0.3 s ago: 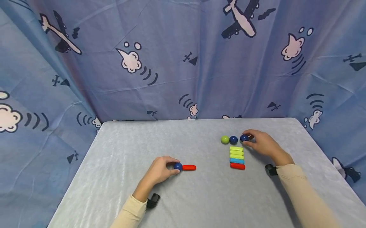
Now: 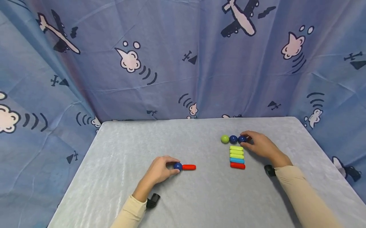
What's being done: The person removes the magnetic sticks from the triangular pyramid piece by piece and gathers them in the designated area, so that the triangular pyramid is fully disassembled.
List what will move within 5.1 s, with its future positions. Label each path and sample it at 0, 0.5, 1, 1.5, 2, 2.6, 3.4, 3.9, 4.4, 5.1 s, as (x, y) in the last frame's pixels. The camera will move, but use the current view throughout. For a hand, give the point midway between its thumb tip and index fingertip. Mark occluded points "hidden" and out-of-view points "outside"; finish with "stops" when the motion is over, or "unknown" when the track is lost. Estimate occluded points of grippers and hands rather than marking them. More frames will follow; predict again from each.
red magnetic stick: (189, 167) (189, 167) (189, 167) (190, 167) (198, 170) (200, 170) (199, 170) (209, 162) (210, 162) (226, 166)
dark blue magnetic ball: (178, 167) (178, 167) (178, 167) (179, 168) (187, 170) (188, 170) (187, 170) (181, 164) (182, 171) (182, 171)
left hand: (186, 166) (186, 166) (186, 166) (187, 167) (194, 169) (196, 171) (196, 171) (189, 164) (192, 171) (191, 171)
right hand: (247, 140) (247, 139) (244, 144) (209, 160) (202, 168) (204, 172) (204, 171) (214, 163) (215, 163) (231, 167)

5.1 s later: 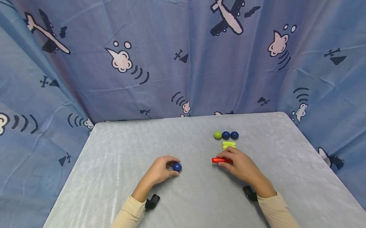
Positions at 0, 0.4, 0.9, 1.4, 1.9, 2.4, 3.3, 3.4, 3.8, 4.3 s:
red magnetic stick: (219, 160) (227, 161) (231, 164) stops
dark blue magnetic ball: (177, 167) (177, 168) (177, 167) (177, 167) (177, 167) (194, 148) (209, 135) stops
left hand: (186, 167) (185, 167) (185, 168) (185, 167) (187, 166) (202, 147) (216, 134) (216, 135) (215, 134) (207, 137)
right hand: (224, 161) (231, 162) (236, 164) stops

